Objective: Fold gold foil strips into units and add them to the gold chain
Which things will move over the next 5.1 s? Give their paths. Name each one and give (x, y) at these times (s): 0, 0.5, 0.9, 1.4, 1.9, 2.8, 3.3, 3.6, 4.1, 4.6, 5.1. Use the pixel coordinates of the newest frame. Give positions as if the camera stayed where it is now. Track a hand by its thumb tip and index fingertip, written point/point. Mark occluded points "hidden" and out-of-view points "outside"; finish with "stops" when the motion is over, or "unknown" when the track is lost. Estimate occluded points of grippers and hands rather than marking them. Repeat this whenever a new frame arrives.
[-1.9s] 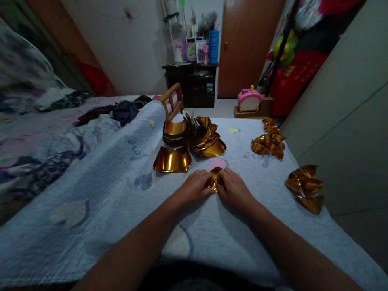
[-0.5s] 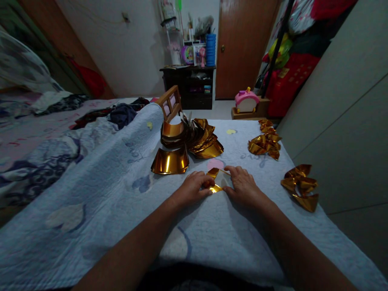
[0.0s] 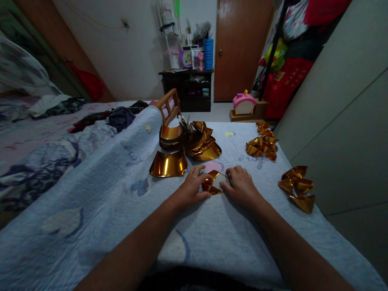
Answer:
folded gold foil sheet: (214, 183) (215, 183) (216, 179) (219, 191) (214, 192) (213, 182) (220, 189) (220, 189) (219, 189) stops
left hand: (208, 195)/(214, 181) (210, 194)/(216, 184) (213, 188)/(207, 166) (215, 197)/(215, 182) (213, 182)/(209, 176) (207, 190)/(208, 169) (209, 198)/(214, 194) (213, 201)/(215, 197) (217, 210)/(217, 198) (217, 202)/(219, 198) (218, 205)/(222, 194)
right hand: (222, 182)/(225, 177) (225, 179)/(225, 178) (224, 177)/(222, 170) (219, 181)/(220, 184) (217, 187)/(216, 175) (223, 186)/(218, 177) (222, 187)/(221, 181) (223, 184)/(216, 177) (228, 187)/(226, 186) (228, 201)/(222, 196) (224, 199)/(220, 195)

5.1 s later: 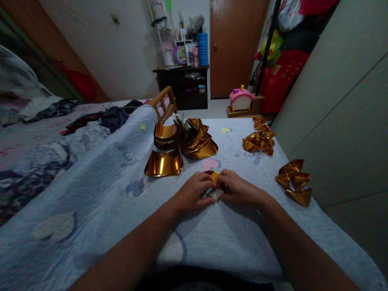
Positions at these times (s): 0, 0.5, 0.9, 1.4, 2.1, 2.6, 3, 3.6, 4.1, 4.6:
left hand: (216, 202)/(219, 191) (213, 194)/(217, 192) (215, 193)/(216, 194) (214, 190)/(214, 192) stops
right hand: (221, 196)/(218, 192) (219, 195)/(218, 192) (221, 195)/(219, 192) (219, 188)/(221, 193) (226, 185)/(221, 185) (218, 190)/(220, 186) (220, 188)/(219, 186) (217, 187)/(218, 186) (215, 188)/(215, 183) (220, 187)/(208, 175)

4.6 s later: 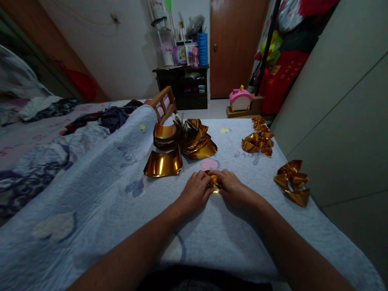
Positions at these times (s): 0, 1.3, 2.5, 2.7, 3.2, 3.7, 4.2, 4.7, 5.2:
right hand: (219, 187)/(207, 175) (220, 188)/(218, 188) (218, 186)/(216, 189) (218, 188)/(216, 188) (220, 191)/(221, 194) (221, 191)/(221, 192) (217, 188)/(219, 187) stops

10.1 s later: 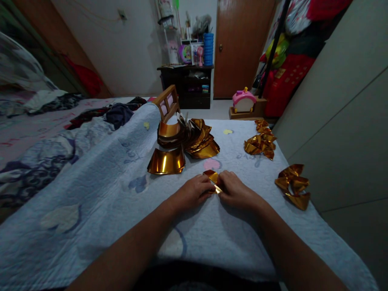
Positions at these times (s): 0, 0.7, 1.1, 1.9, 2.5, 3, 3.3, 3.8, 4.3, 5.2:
left hand: (212, 194)/(217, 193) (211, 192)/(215, 192) (209, 193)/(217, 192) (209, 188)/(215, 189) (211, 190)/(217, 182) (199, 180)/(204, 175) (206, 183)/(207, 186) (206, 184)/(208, 186) (206, 183)/(209, 184) (204, 184)/(204, 187)
right hand: (220, 190)/(219, 188) (217, 189)/(217, 191) (219, 191)/(216, 192) (217, 189)/(217, 189) (220, 187)/(214, 187) (219, 182)/(214, 184) (219, 183)/(215, 186) (219, 186)/(215, 188) (221, 185)/(217, 187) (221, 184)/(220, 187)

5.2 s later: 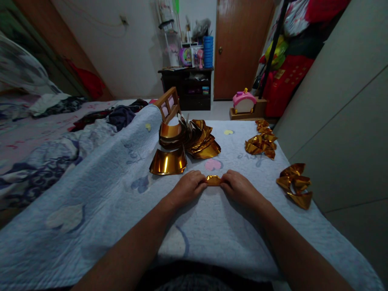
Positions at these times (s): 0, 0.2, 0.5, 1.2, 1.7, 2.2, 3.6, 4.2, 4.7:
folded gold foil sheet: (213, 181) (213, 180) (214, 180) (214, 180) (214, 178) (214, 176) (215, 174) stops
left hand: (205, 184)/(205, 187) (207, 183)/(205, 186) (207, 182)/(203, 184) (205, 181)/(202, 182) (206, 180)/(204, 182) (215, 181)/(215, 181) (214, 177)/(215, 180) (213, 177)/(213, 180) (213, 176)/(212, 184)
right hand: (222, 184)/(222, 187) (222, 181)/(222, 187) (221, 180)/(222, 186) (223, 178)/(225, 183) (221, 178)/(221, 178) (219, 178)/(220, 181) (219, 179)/(223, 183) (220, 177)/(223, 183) (222, 174)/(222, 181)

